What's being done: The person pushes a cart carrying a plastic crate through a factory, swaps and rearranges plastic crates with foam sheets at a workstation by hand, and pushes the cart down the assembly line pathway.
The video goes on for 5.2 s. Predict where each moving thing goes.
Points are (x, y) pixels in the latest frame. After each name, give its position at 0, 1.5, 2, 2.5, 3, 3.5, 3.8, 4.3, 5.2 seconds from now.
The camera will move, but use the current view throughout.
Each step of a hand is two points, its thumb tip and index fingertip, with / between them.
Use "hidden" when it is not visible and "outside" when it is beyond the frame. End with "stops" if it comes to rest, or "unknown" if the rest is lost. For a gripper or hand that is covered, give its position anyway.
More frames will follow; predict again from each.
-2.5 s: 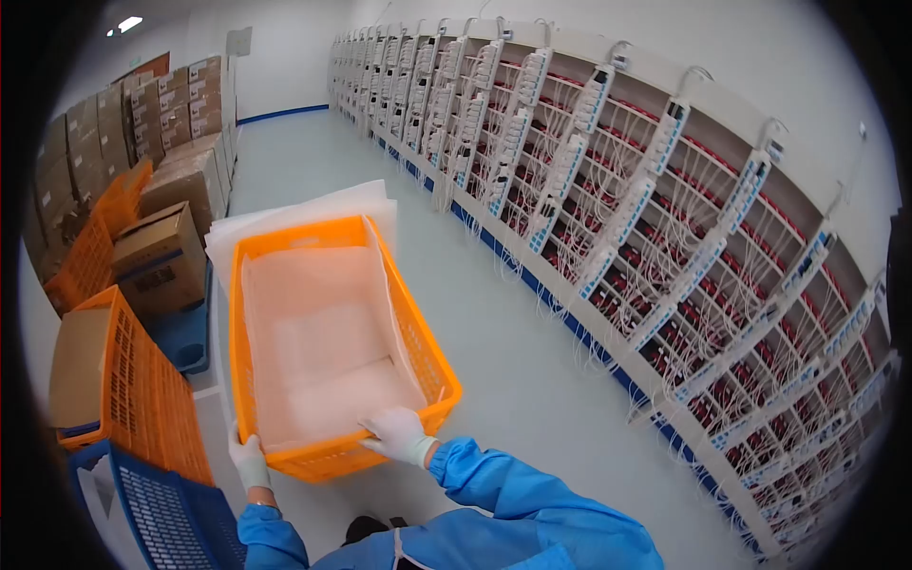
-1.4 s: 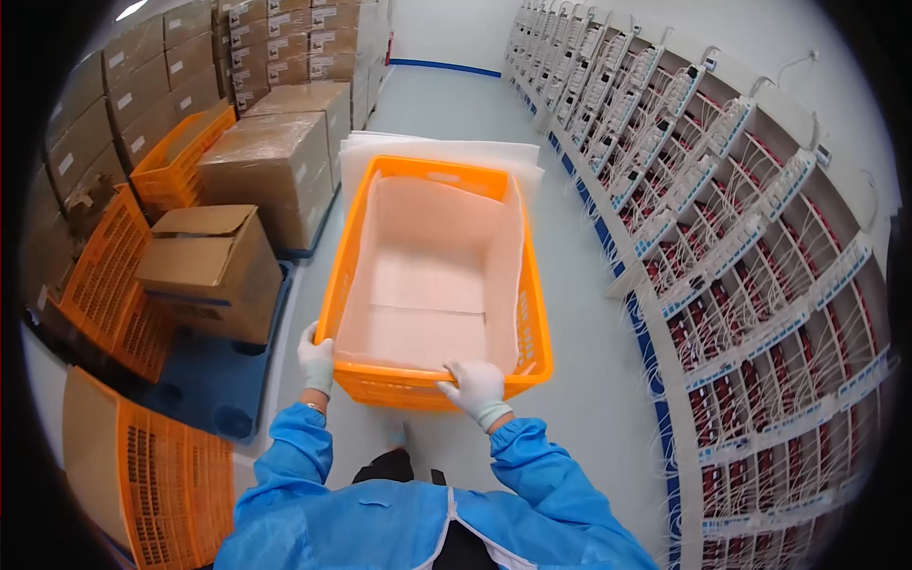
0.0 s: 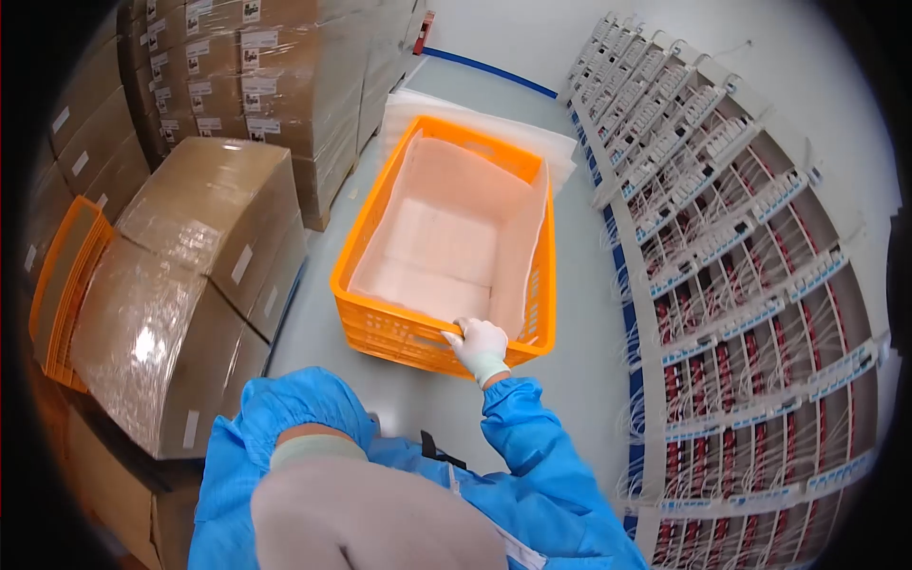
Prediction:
cart loaded with orange crates and white foam sheets: (450, 249) (489, 64) (495, 50) (490, 38) (488, 32) (484, 25) (477, 20) (461, 13) (413, 2)
right hand: (447, 336)/(459, 328) (489, 85)/(492, 86) (489, 65)/(492, 66) (505, 56)/(508, 53) (503, 47)/(504, 46) (500, 38)/(500, 37) (496, 34)/(495, 33) (480, 24)/(479, 23) (428, 9)/(427, 7)

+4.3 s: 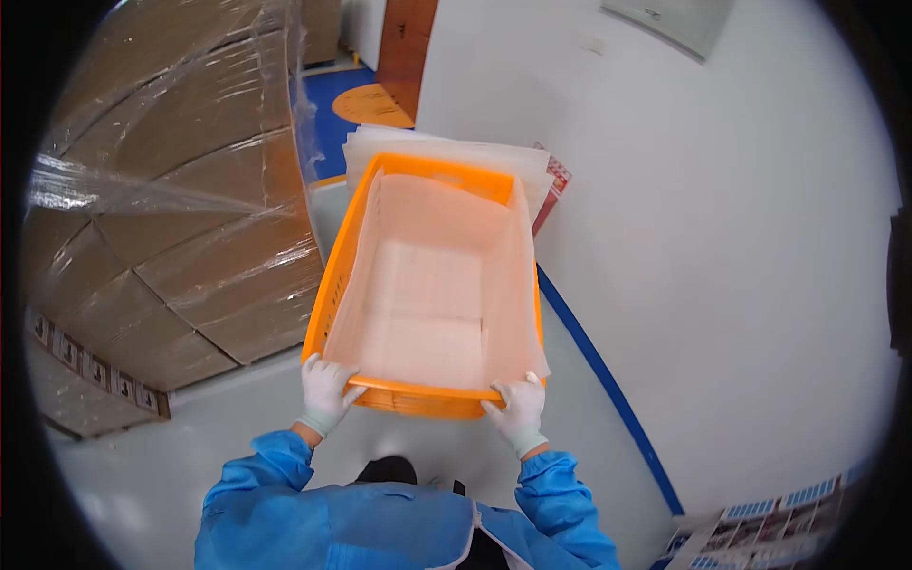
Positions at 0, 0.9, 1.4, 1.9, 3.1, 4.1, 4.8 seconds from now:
cart loaded with orange crates and white foam sheets: (430, 282) (403, 124) (379, 88) (352, 73) (294, 62) (243, 66) (216, 71)
left hand: (361, 387)/(355, 369) (380, 173)/(375, 165) (365, 120)/(361, 116) (347, 95)/(343, 92) (300, 74)/(297, 72) (244, 76)/(241, 75) (216, 80)/(214, 79)
right hand: (486, 403)/(496, 386) (451, 166)/(453, 157) (417, 115)/(418, 108) (387, 93)/(388, 88) (323, 68)/(323, 65) (262, 69)/(262, 66) (232, 73)/(231, 71)

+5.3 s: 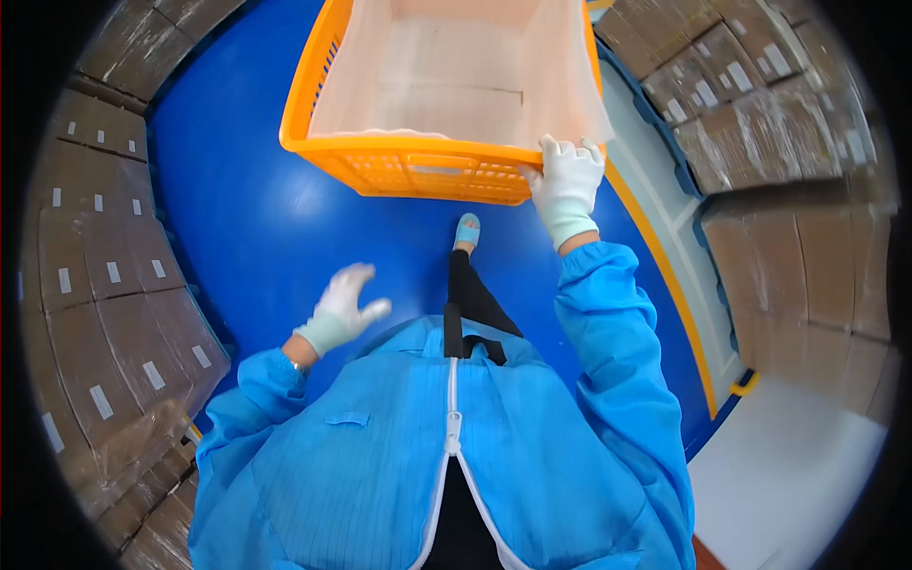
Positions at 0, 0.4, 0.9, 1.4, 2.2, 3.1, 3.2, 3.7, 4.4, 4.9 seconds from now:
cart loaded with orange crates and white foam sheets: (449, 71) outside outside outside outside outside outside outside outside outside
left hand: (384, 307)/(369, 272) (425, 149)/(419, 152) outside/(412, 2) outside outside outside outside outside outside outside
right hand: (529, 169)/(546, 143) (529, 12)/outside outside outside outside outside outside outside outside outside

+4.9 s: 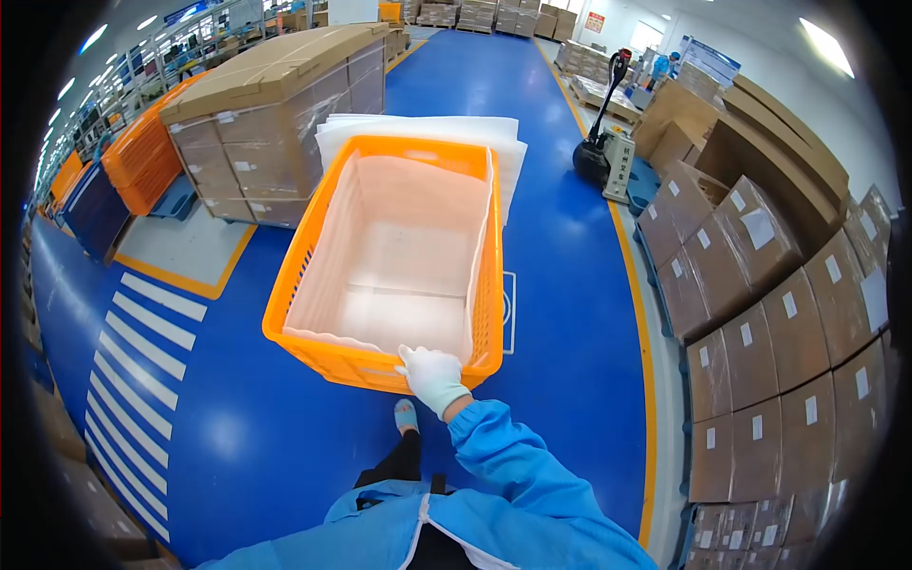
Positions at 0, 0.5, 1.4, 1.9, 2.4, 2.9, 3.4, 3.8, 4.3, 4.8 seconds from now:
cart loaded with orange crates and white foam sheets: (395, 261) (421, 126) (447, 65) (453, 48) (454, 37) (457, 28) (455, 23) (455, 20) stops
left hand: (282, 440)/(285, 424) (375, 169)/(379, 139) (433, 88)/(433, 84) (439, 62)/(436, 60) (443, 49)/(440, 47) (445, 38)/(444, 36) (445, 30)/(444, 29) (445, 26)/(443, 25) (449, 22)/(448, 21) (451, 19)/(450, 18)
right hand: (400, 368)/(407, 356) (424, 187)/(429, 183) (461, 88)/(465, 85) (465, 66)/(468, 63) (464, 49)/(467, 48) (463, 38)/(466, 38) (461, 31)/(464, 31) (459, 27)/(461, 27) (461, 23)/(463, 23) (463, 19)/(464, 19)

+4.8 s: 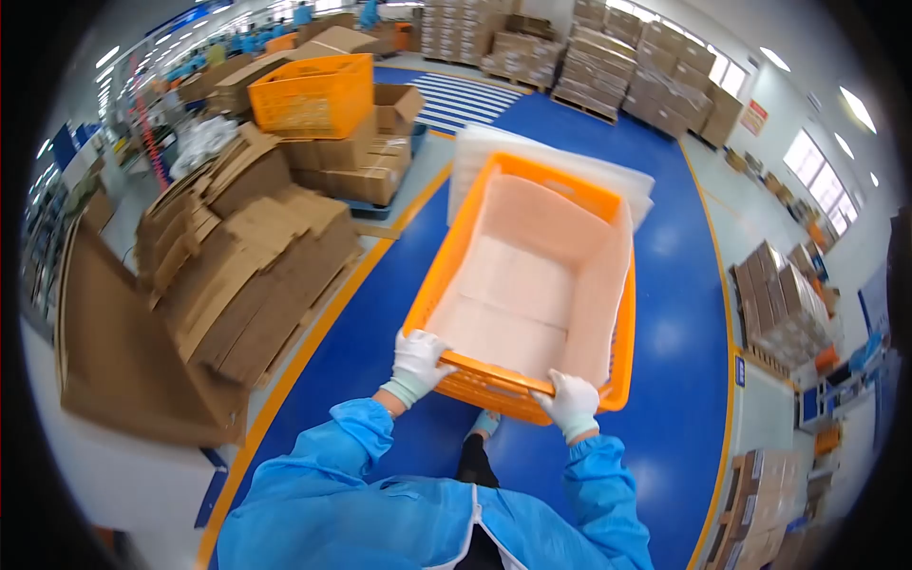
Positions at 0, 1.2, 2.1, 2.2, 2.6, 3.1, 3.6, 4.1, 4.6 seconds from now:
cart loaded with orange crates and white foam sheets: (527, 285) (527, 87) (491, 51) (486, 49) (461, 41) (428, 34) (395, 31) (365, 31) (340, 33)
left hand: (453, 367)/(447, 350) (515, 112)/(512, 106) (494, 67)/(491, 64) (490, 64)/(487, 60) (467, 54)/(464, 52) (434, 44)/(432, 42) (400, 40)/(398, 38) (369, 39)/(366, 37) (342, 40)/(340, 39)
right hand: (536, 392)/(550, 377) (550, 119)/(553, 116) (515, 69)/(515, 67) (510, 66)/(510, 64) (483, 53)/(483, 52) (448, 43)/(448, 42) (412, 38)/(413, 38) (380, 37)/(380, 36) (353, 37)/(352, 36)

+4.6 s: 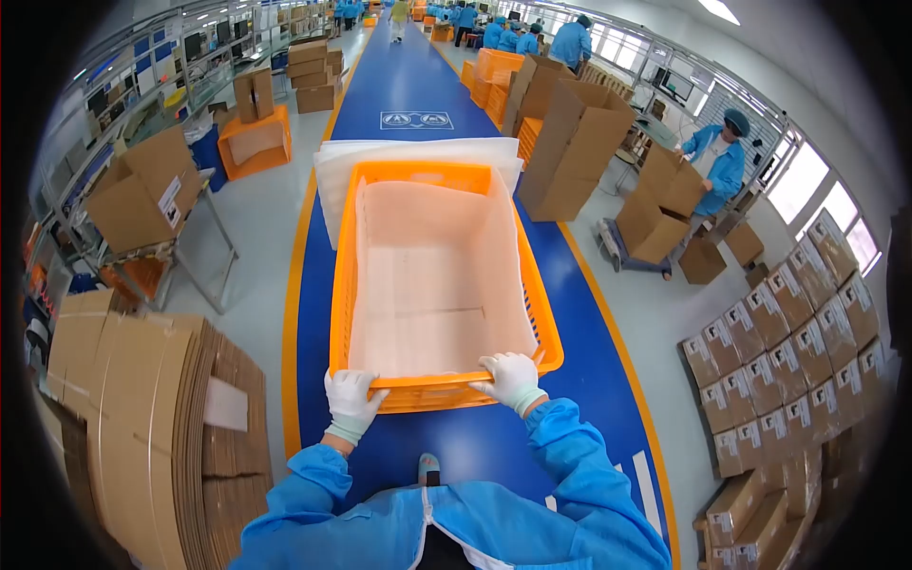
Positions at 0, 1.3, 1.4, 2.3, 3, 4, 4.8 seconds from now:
cart loaded with orange crates and white foam sheets: (435, 285) (416, 81) (416, 77) (419, 53) (425, 44) (437, 39) (447, 39)
left hand: (383, 390)/(374, 376) (385, 105)/(383, 98) (387, 99)/(385, 92) (394, 66)/(393, 62) (402, 52)/(402, 49) (412, 43)/(412, 41) (428, 43)/(427, 45)
right hand: (474, 381)/(484, 362) (421, 105)/(426, 102) (421, 98)/(426, 96) (420, 64)/(423, 63) (425, 51)/(426, 49) (433, 42)/(435, 39) (445, 39)/(445, 38)

